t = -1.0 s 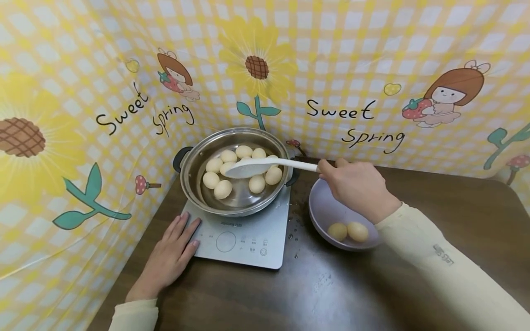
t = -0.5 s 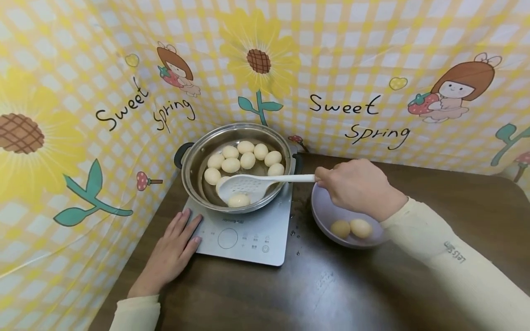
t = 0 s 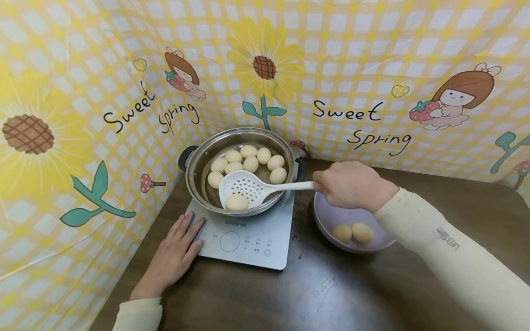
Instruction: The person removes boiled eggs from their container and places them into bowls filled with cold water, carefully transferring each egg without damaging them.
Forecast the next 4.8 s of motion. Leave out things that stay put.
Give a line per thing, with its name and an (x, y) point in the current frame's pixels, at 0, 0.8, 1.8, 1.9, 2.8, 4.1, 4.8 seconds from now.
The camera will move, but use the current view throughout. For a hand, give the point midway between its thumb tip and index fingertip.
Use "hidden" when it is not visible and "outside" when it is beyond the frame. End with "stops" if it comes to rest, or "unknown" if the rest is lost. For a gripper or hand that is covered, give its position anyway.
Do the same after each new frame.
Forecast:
white slotted spoon: (267, 188) (267, 184) (301, 170) (302, 170) (321, 172) (347, 178) (359, 185)
pale boiled egg: (237, 202) (236, 181) (284, 161) (286, 161) (304, 161) (331, 166) (343, 174)
right hand: (311, 189) (311, 187) (345, 178) (346, 179) (366, 183) (399, 193) (412, 203)

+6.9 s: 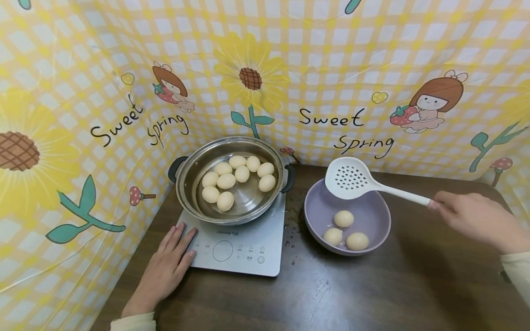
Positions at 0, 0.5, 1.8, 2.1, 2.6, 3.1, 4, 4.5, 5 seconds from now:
white slotted spoon: (373, 185) (359, 177) (289, 161) (285, 163) (277, 178) (271, 189) (266, 192) (267, 194) (275, 190)
pale boiled egg: (267, 184) (267, 184) (267, 184) (267, 184) (261, 197) (250, 208) (238, 207) (235, 203) (243, 196)
right hand: (417, 206) (406, 201) (334, 178) (330, 178) (323, 182) (317, 188) (308, 194) (309, 196) (320, 195)

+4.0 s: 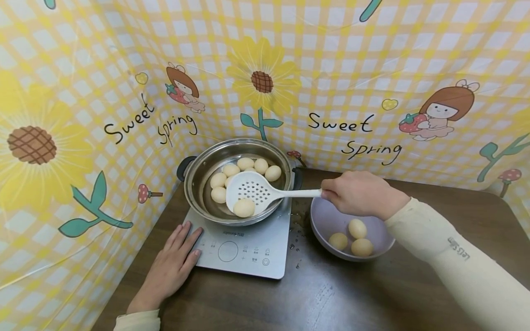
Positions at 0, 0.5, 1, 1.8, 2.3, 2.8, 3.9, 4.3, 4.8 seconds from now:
white slotted spoon: (274, 194) (275, 196) (284, 192) (303, 190) (314, 191) (327, 195) (361, 206) (368, 209) (373, 212)
pale boiled egg: (244, 208) (242, 204) (251, 197) (271, 191) (281, 192) (293, 193) (331, 200) (337, 203) (342, 206)
right hand: (316, 197) (317, 199) (328, 198) (347, 198) (356, 202) (371, 208) (406, 221) (412, 226) (414, 228)

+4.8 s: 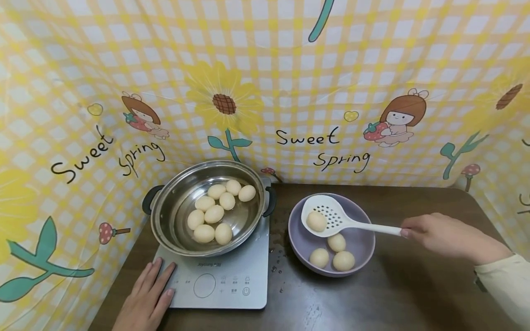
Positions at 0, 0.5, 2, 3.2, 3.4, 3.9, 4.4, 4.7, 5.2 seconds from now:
white slotted spoon: (349, 222) (351, 220) (339, 196) (262, 199) (255, 207) (248, 219) (237, 223) (233, 222) (233, 220)
pale boiled egg: (316, 221) (318, 220) (307, 242) stops
pale boiled egg: (223, 234) (223, 234) (223, 234) (223, 234) (223, 234) (211, 243) (203, 240) (210, 238) (205, 229)
right hand: (389, 235) (389, 232) (385, 214) (309, 205) (301, 206) (288, 213) (283, 218) (281, 221) (280, 222)

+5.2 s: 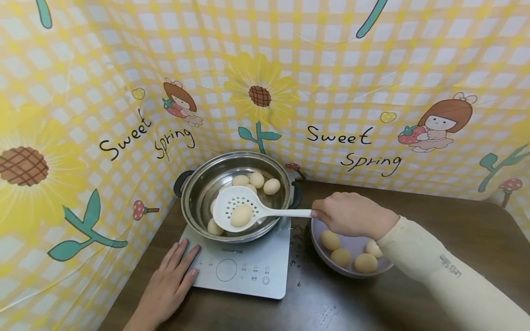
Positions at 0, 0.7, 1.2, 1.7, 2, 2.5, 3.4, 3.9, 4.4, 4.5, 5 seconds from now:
white slotted spoon: (262, 211) (287, 203) (298, 200) (310, 201) (317, 202) (328, 204) (351, 211) (369, 223) (376, 221) (377, 215) (368, 196)
pale boiled egg: (241, 215) (265, 201) (276, 201) (288, 202) (293, 202) (305, 205) (328, 211) (347, 222) (349, 230) (340, 236) (340, 236)
right hand: (307, 217) (331, 211) (342, 211) (353, 214) (363, 217) (375, 220) (401, 229) (414, 240) (423, 236) (425, 232) (414, 223)

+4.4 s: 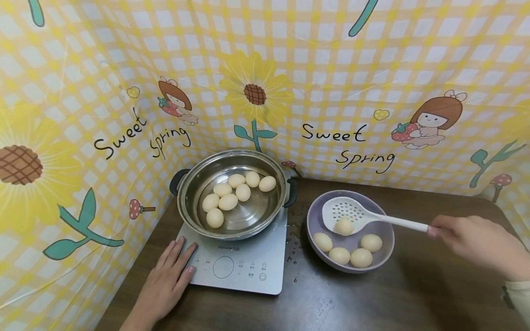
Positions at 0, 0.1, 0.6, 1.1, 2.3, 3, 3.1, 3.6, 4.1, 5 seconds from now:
white slotted spoon: (370, 217) (371, 212) (362, 193) (317, 187) (284, 182) (276, 180) (276, 180) (278, 186) (269, 204) (256, 210)
pale boiled egg: (344, 226) (333, 233) stops
pale boiled egg: (267, 184) (267, 184) (267, 184) (267, 184) (267, 184) (267, 184) (267, 184) (266, 195) (256, 218) (234, 216)
right hand: (415, 231) (417, 227) (407, 218) (362, 207) (325, 195) (319, 195) (318, 195) (319, 199) (314, 210) (301, 220)

